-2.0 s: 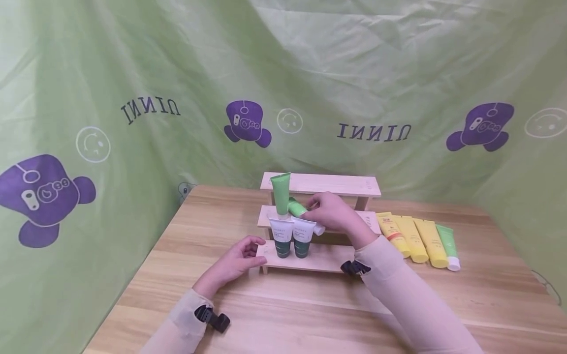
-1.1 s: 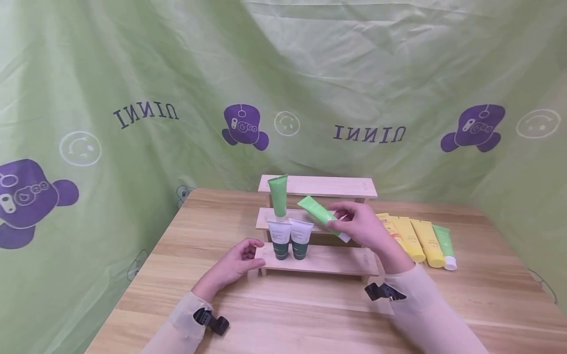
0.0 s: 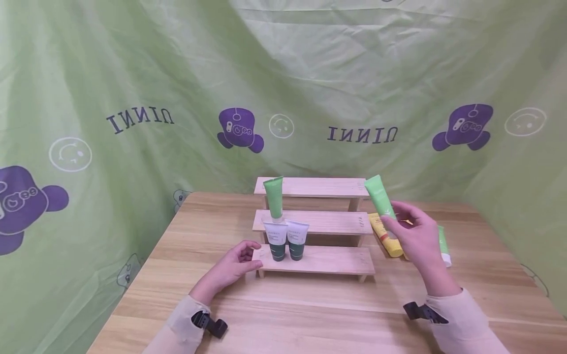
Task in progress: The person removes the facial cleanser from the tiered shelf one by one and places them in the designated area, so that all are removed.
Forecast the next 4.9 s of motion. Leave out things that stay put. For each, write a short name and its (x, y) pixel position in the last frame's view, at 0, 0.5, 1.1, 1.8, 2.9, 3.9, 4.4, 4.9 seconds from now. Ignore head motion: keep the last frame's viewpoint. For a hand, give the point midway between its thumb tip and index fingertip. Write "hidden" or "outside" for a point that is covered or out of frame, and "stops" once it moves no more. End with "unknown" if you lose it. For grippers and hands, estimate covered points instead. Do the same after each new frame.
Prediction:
light green cleanser tube: (383, 204) (430, 213) (452, 225) (459, 247) hidden (454, 247) stops
right hand: (389, 211) (434, 219) (458, 230) (470, 246) unknown

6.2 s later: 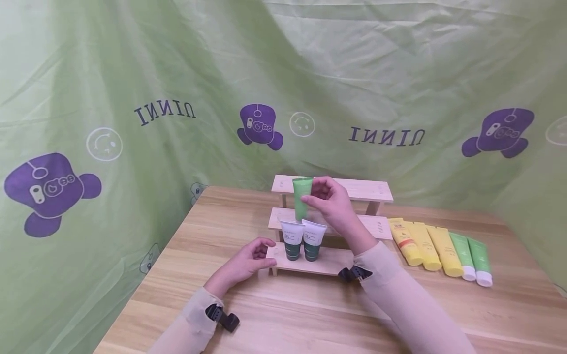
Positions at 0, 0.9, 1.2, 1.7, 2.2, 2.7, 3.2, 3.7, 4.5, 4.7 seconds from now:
light green cleanser tube: (301, 200) (346, 206) (373, 218) (424, 232) (483, 243) (505, 261) (498, 261) (496, 265) stops
right hand: (306, 192) (353, 198) (381, 208) (437, 223) (498, 232) (513, 245) (509, 246) (511, 251) (450, 230) (409, 233)

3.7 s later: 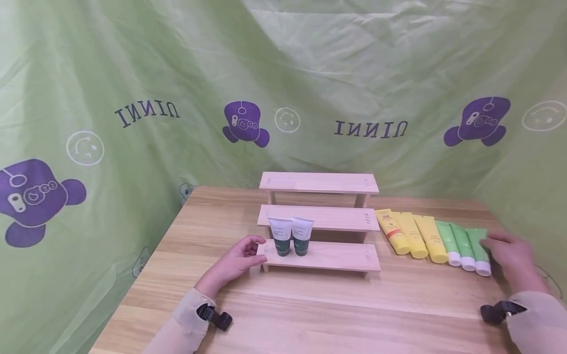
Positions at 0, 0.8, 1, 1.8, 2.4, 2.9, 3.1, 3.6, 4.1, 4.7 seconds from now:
white and dark green cleanser tube: (301, 237) (301, 237) (301, 237) (301, 236) (304, 236) (323, 241) (333, 242) (360, 246) (388, 254) (396, 268)
right hand: (493, 237) (434, 220) (394, 224) (309, 230) (312, 226) (334, 229) (344, 231) (374, 235) (401, 243) (407, 249)

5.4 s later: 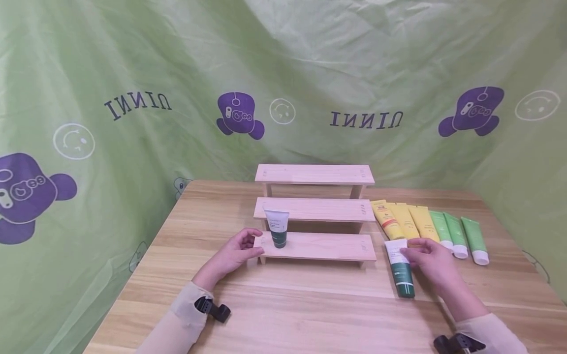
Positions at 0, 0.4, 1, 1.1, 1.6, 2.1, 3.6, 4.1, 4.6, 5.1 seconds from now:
white and dark green cleanser tube: (278, 228) (278, 228) (278, 228) (278, 228) (278, 228) (278, 228) (281, 230) (305, 223) (358, 222) (413, 233)
right hand: (406, 248) (407, 252) (420, 243) (417, 239) (363, 229) (302, 225) (283, 225) (310, 218) (367, 217) (422, 226)

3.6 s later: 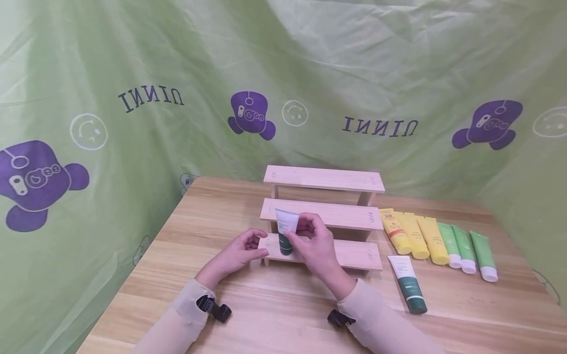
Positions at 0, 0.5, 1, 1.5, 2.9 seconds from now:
white and dark green cleanser tube: (287, 232) (312, 227) (366, 229) (421, 244) (429, 289)
right hand: (291, 228) (319, 223) (376, 225) (432, 237) (437, 274)

